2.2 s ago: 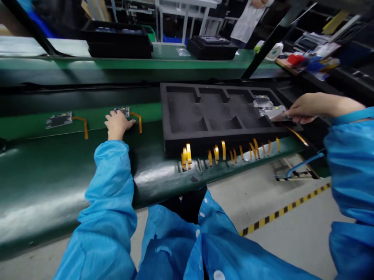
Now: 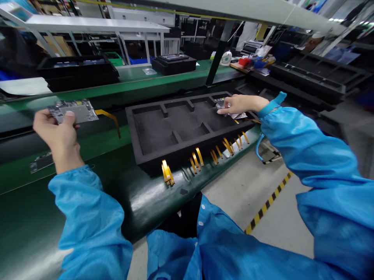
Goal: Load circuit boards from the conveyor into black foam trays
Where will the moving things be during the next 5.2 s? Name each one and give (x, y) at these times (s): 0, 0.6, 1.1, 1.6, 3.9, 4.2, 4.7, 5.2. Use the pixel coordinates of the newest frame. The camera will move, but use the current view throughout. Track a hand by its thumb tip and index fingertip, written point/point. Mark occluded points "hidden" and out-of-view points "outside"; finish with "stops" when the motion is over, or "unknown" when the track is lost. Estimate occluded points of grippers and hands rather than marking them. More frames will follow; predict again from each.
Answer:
circuit board with orange ribbon cable: (74, 112) (76, 106) (80, 94) (150, 113) (202, 109) stops
circuit board with orange ribbon cable: (42, 163) (42, 163) (42, 163) (42, 163) (85, 146) (79, 139) hidden (182, 144)
right hand: (216, 113)/(223, 110) (220, 113)/(224, 111) (221, 112)/(224, 111) (179, 117)/(180, 116) (203, 115)/(208, 114) (202, 115)/(208, 114) (160, 125)/(165, 117) (196, 130)/(201, 125)

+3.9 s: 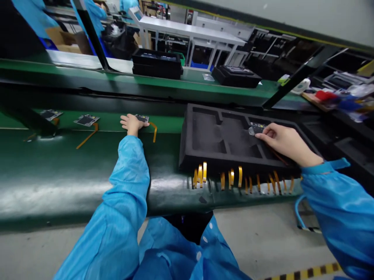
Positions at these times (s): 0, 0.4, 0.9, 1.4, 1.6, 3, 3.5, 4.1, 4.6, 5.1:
circuit board with orange ribbon cable: (141, 120) (144, 113) (217, 103) (269, 152) (275, 173) (273, 148) (272, 148) stops
circuit board with orange ribbon cable: (87, 121) (87, 121) (87, 121) (87, 121) (87, 121) (114, 121) (117, 121) (125, 123) (186, 105) (237, 174)
left hand: (150, 125)/(132, 115) (143, 113)/(139, 107) (216, 113)/(194, 104) (261, 168)/(231, 156) (257, 178)/(242, 174) (123, 128)/(115, 123) (126, 126)/(111, 118) (133, 120)/(120, 115) (188, 110)/(163, 104) (225, 180)/(219, 176)
right hand: (255, 136)/(263, 137) (255, 136)/(264, 138) (241, 131)/(246, 125) (272, 150)/(276, 147) (283, 166)/(276, 169) (271, 145)/(287, 152) unknown

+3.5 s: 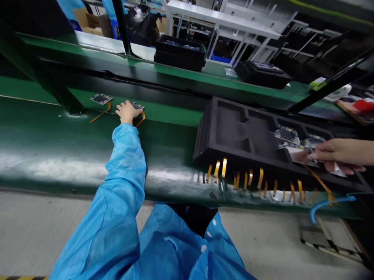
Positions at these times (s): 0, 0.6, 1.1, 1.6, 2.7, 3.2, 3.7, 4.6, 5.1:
circuit board with orange ribbon cable: (136, 107) (144, 110) (231, 93) (303, 176) (264, 117) (264, 123) (257, 126) stops
circuit board with orange ribbon cable: (102, 99) (102, 99) (102, 99) (102, 99) (102, 99) (118, 101) (129, 103) (139, 93) (216, 72)
left hand: (144, 113)/(131, 103) (152, 108)/(140, 102) (230, 98)/(199, 91) (262, 177)/(262, 171) (160, 105)/(145, 98) unknown

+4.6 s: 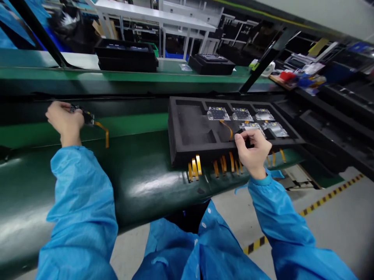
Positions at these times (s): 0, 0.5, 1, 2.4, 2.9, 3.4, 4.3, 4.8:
circuit board with orange ribbon cable: (81, 116) (137, 83) hidden (237, 167) (231, 164) (229, 165) (228, 127) (226, 130)
left hand: (87, 111)/(69, 104) (118, 81)/(75, 72) (203, 126)/(171, 115) (226, 176)/(212, 182) (223, 173)/(207, 179) (223, 175)/(213, 179) (207, 152)/(202, 158) (208, 151)/(201, 157)
right hand: (235, 135)/(238, 139) (232, 127)/(239, 123) (254, 149)/(253, 146) (235, 167)/(242, 168) (233, 164)/(236, 163) (230, 168)/(240, 169) (230, 130)/(233, 118) (227, 130)/(229, 124)

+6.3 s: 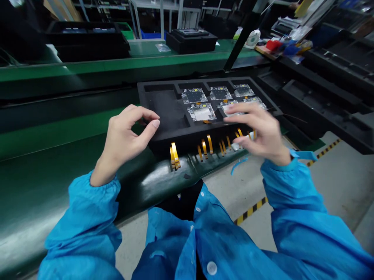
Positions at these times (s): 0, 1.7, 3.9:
left hand: (161, 122)/(159, 125) (84, 153)/(86, 153) (93, 153)/(97, 154)
right hand: (233, 140)/(221, 122) (258, 118)/(241, 118) (200, 122)/(188, 111)

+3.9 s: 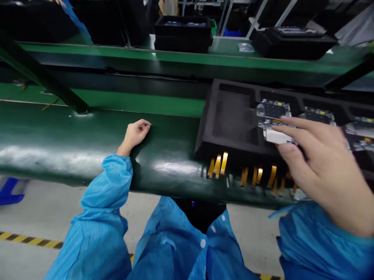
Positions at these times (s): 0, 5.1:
right hand: (281, 146)/(265, 126) (323, 125)/(310, 162)

